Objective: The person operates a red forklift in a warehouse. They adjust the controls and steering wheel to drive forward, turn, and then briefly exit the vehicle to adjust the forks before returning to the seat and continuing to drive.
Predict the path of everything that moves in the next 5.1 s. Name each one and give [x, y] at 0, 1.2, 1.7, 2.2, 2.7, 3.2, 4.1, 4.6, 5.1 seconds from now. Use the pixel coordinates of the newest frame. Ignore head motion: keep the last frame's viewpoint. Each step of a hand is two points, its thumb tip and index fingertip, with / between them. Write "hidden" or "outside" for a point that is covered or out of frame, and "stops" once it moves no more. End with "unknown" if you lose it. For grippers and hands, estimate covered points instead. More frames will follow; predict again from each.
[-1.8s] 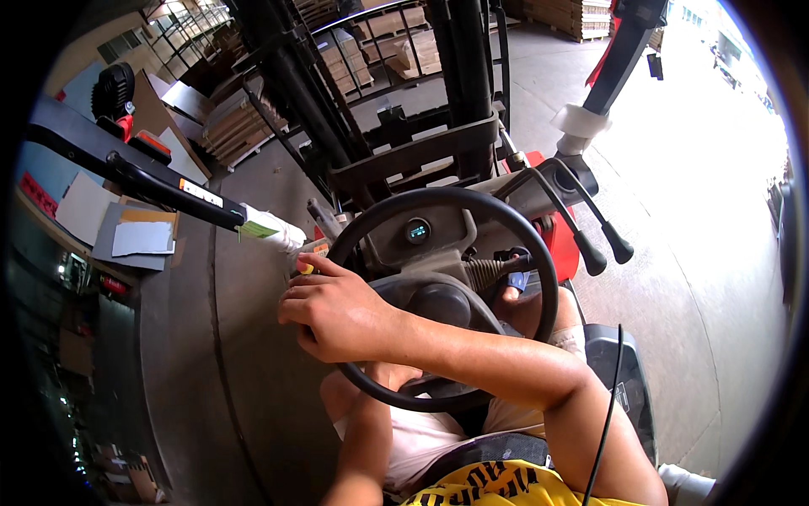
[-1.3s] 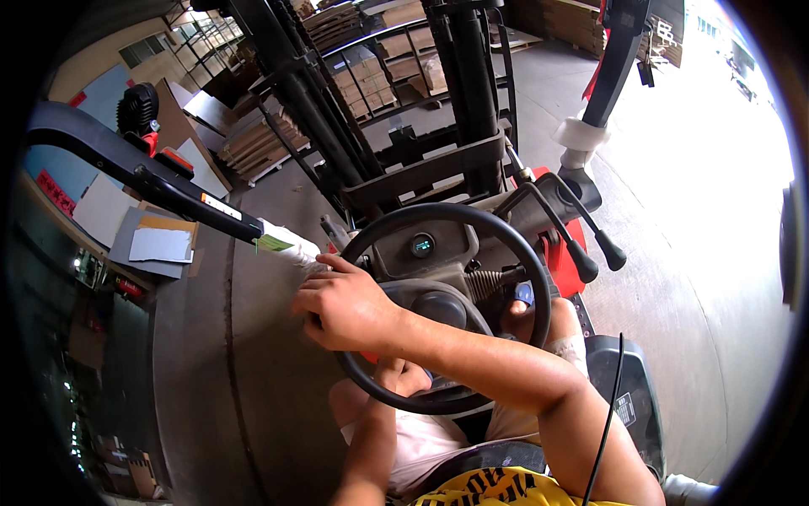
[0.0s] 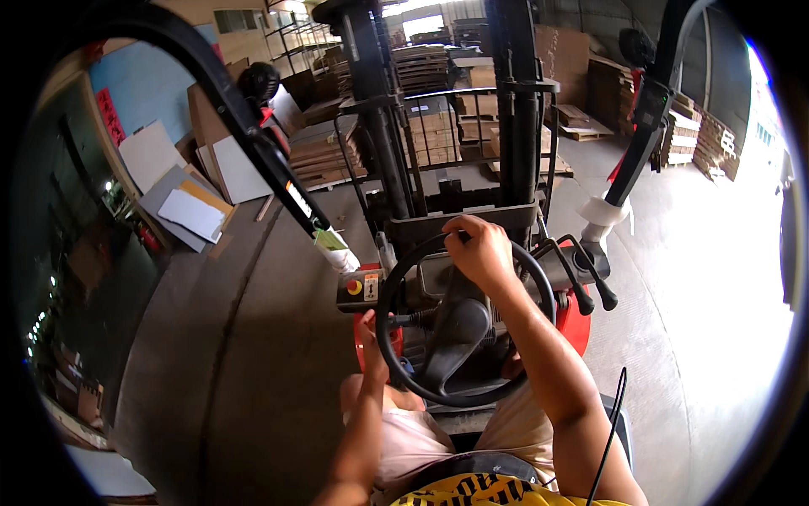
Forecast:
black steering wheel: [465, 318] [502, 293] hidden hidden hidden hidden hidden hidden hidden
red forklift: [461, 291] [363, 268] stops
left hand: [374, 321]/[370, 312] [343, 466]/[332, 463] [226, 356]/[227, 361] [185, 161]/[186, 159] [279, 233]/[278, 236] [311, 188]/[310, 190] [335, 204]/[333, 206] [372, 196]/[373, 198] [355, 206]/[355, 208]
right hand: [453, 235]/[452, 230] [405, 88]/[425, 93] [370, 259]/[384, 263] unknown

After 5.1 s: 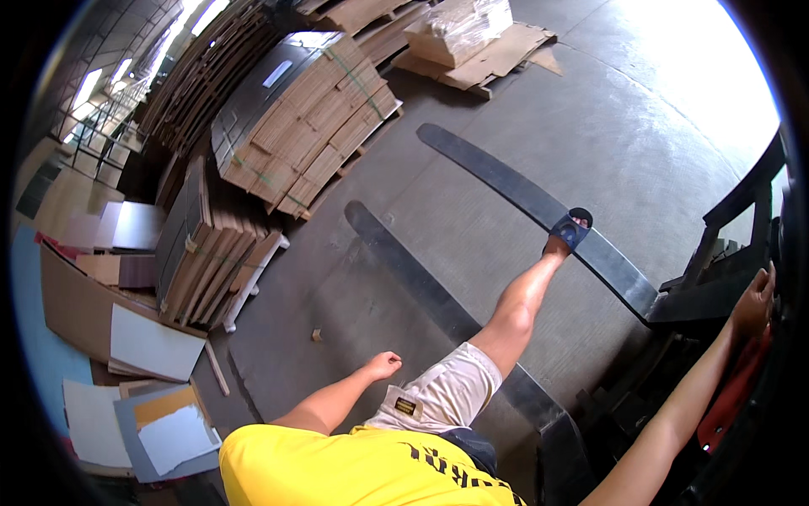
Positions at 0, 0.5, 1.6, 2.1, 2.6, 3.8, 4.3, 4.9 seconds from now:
left hand: [401, 364]/[398, 360] [414, 354]/[413, 349] [399, 344]/[399, 344] [528, 117]/[531, 118] [417, 258]/[419, 252] [493, 424]/[488, 416] outside unknown
right hand: [766, 269]/[771, 263] [766, 264]/[770, 256] [756, 241]/[761, 234] [739, 277]/[743, 267] [344, 450]/[345, 446] outside outside unknown

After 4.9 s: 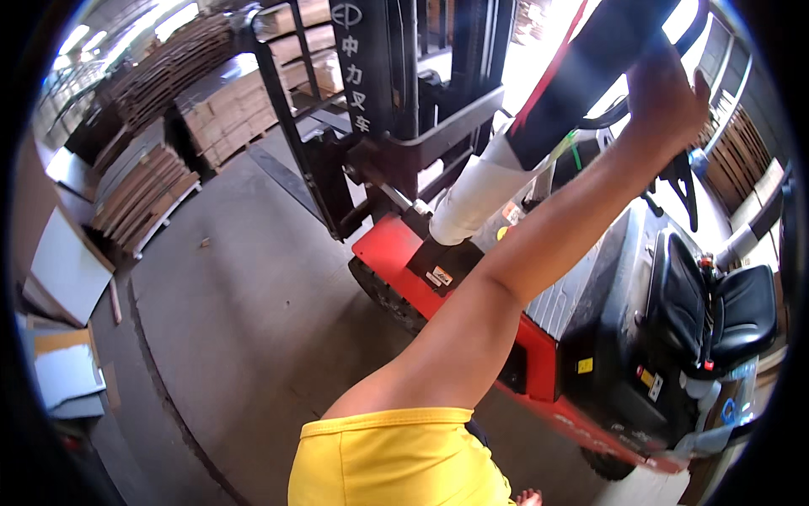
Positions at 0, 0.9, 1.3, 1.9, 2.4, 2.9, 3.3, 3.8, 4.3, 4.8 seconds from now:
black steering wheel: [681, 183] [681, 183] [681, 183] [681, 183] [681, 183] [681, 183] [677, 168] [639, 156] [662, 161] [619, 165]
red forklift: [556, 278] [556, 278] [556, 278] [556, 278] [556, 278] [556, 278] [526, 207] [519, 237] [533, 209] [519, 212]
black direction selector stalk: hidden hidden hidden [686, 105] [666, 164] [642, 213] [640, 202] [618, 203] [621, 210] [629, 204]
left hand: [694, 80]/[658, 33] outside outside/[672, 12] [702, 29]/[699, 37] [625, 86]/[606, 79] [612, 200]/[603, 199] [617, 195]/[611, 193] [601, 191]/[598, 192] [612, 203]/[605, 199] [615, 215]/[620, 206]
right hand: [533, 491]/[529, 489] [665, 267]/[665, 263] [646, 241]/[646, 236] [641, 249]/[639, 246] [606, 176]/[600, 176] [660, 63]/[652, 57] [626, 85]/[621, 75] [624, 109]/[617, 102] [655, 184]/[654, 179] [674, 170]/[672, 169]

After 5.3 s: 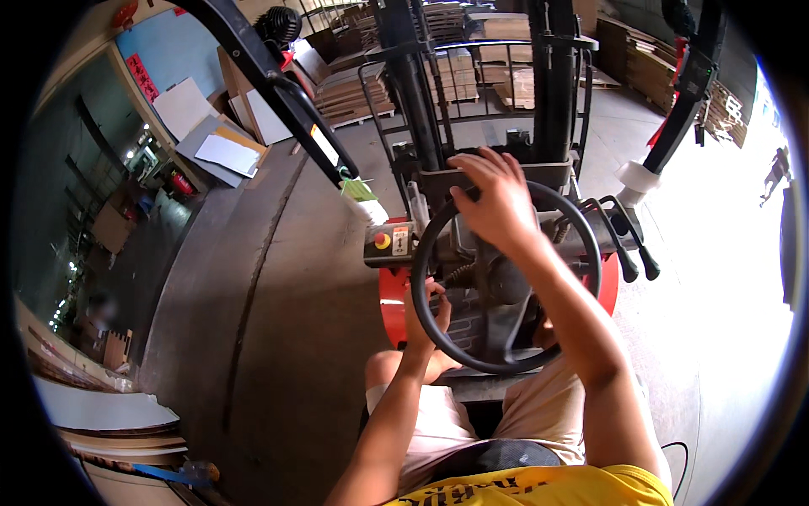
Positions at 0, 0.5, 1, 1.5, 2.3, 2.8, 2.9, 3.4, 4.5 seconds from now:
black steering wheel: [506, 278] [526, 285] [551, 286] [545, 285] [525, 280] [522, 281] [527, 280] [512, 284] [506, 282]
red forklift: [493, 288] [511, 283] [530, 282] [524, 270] [518, 272] [516, 263] [519, 261] [511, 265] [511, 264]
inner black hydraulic lever: [627, 266] [627, 266] [647, 221] [648, 225] [642, 259] [633, 261] [634, 252] [634, 253] [631, 246]
black direction selector stalk: [436, 283] [458, 280] [470, 279] [486, 278] stops
left hand: [444, 298]/[440, 291] [449, 270]/[442, 257] [578, 215]/[577, 196] [482, 307]/[482, 300] [515, 188]/[523, 175] [478, 204]/[484, 196] [514, 191]/[520, 183] [616, 291]/[624, 287] [613, 296]/[621, 296]
right hand: [463, 192]/[460, 166] [631, 271]/[641, 237] [636, 234]/[639, 199] [636, 249]/[640, 217] [625, 288]/[635, 255] [620, 280]/[640, 251] [620, 272]/[640, 246] [621, 270]/[640, 247] [619, 264]/[638, 238]

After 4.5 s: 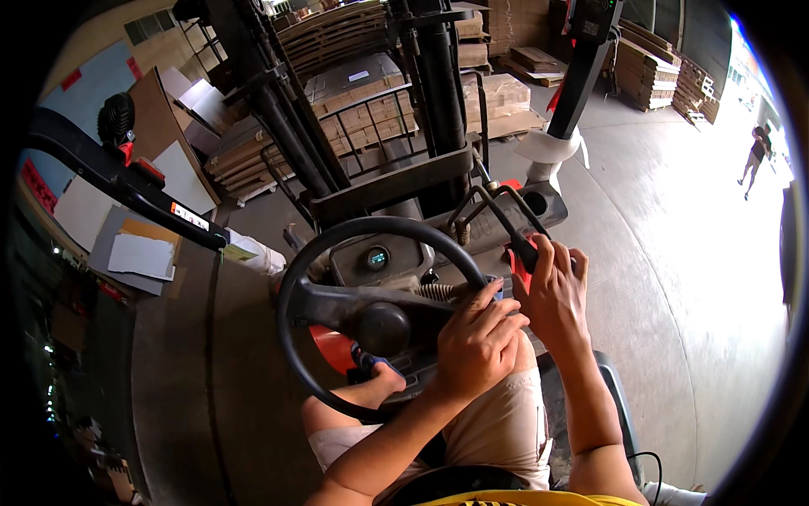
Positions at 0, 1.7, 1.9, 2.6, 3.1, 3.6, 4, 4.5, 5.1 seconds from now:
black steering wheel: [384, 323] [416, 298] [413, 300] [402, 312] [406, 320] stops
inner black hydraulic lever: [523, 252] [532, 276] [536, 279] [534, 283] [535, 282] [534, 282] [533, 280] [523, 281] [526, 295]
black direction selector stalk: [329, 333] [329, 333] [329, 333] [329, 333] [329, 333] [328, 309] [333, 305] [337, 318] [338, 314]
left hand: [512, 322]/[522, 320] [529, 328]/[531, 322] [534, 302]/[536, 297] [466, 223]/[476, 221] [282, 263]/[273, 245] [333, 308]/[317, 290] [344, 297]/[325, 287] [346, 311]/[336, 306] [356, 308]/[334, 302]
right hand: [523, 274]/[540, 236] [537, 268]/[545, 242] [538, 269]/[545, 244] [528, 271]/[541, 247] [529, 269]/[539, 245] [532, 264]/[543, 239] [541, 252]/[545, 230] [538, 247]/[542, 227] [542, 261]/[549, 240]

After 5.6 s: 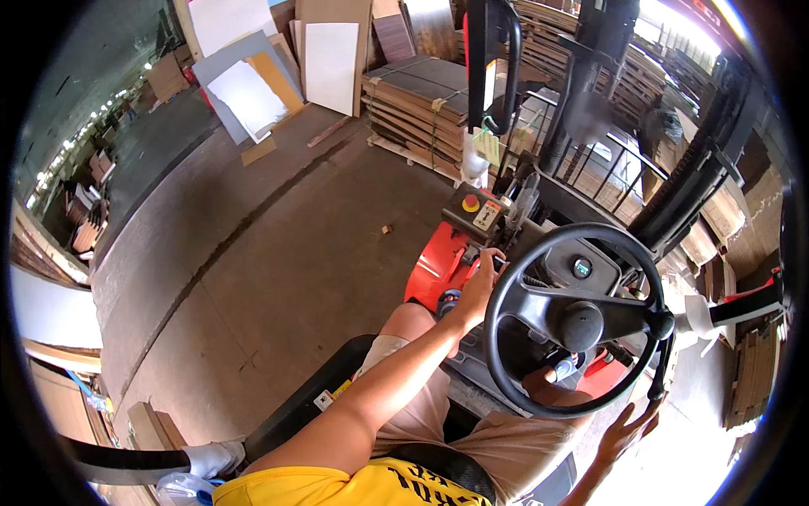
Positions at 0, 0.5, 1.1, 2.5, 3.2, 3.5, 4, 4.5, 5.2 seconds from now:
black steering wheel: [576, 321] [576, 321] [576, 321] [576, 321] [576, 321] [576, 321] [576, 321] [586, 319] [591, 305]
red forklift: [537, 316] [548, 304] [547, 300] [554, 294] [555, 298] [558, 301] [555, 305] [508, 323] [549, 313]
inner black hydraulic lever: [655, 387] [655, 387] [655, 387] [655, 387] [645, 397] [654, 389] [674, 377] hidden hidden
outer black hydraulic lever: [665, 382] [662, 373] [664, 368] [663, 372] [667, 388] [670, 388] [682, 383] [682, 377] [683, 367]
black direction selector stalk: [506, 268] [504, 261] [503, 263] [491, 261] [491, 270] [492, 276] [499, 274] [503, 275] [505, 269]
left hand: [511, 267]/[498, 256] [504, 276]/[495, 255] [502, 275]/[491, 252] [488, 258]/[485, 248] [485, 288]/[484, 262] [492, 292]/[486, 265] [495, 296]/[482, 267] [515, 284]/[506, 268] [503, 288]/[498, 274]
right hand: [637, 404]/[664, 394] [634, 398]/[662, 387] [632, 399]/[661, 385] [633, 385]/[663, 375] [635, 386]/[648, 375] [643, 382]/[656, 370] [664, 369]/[668, 363] [672, 301]/[678, 282] [666, 306]/[667, 295]

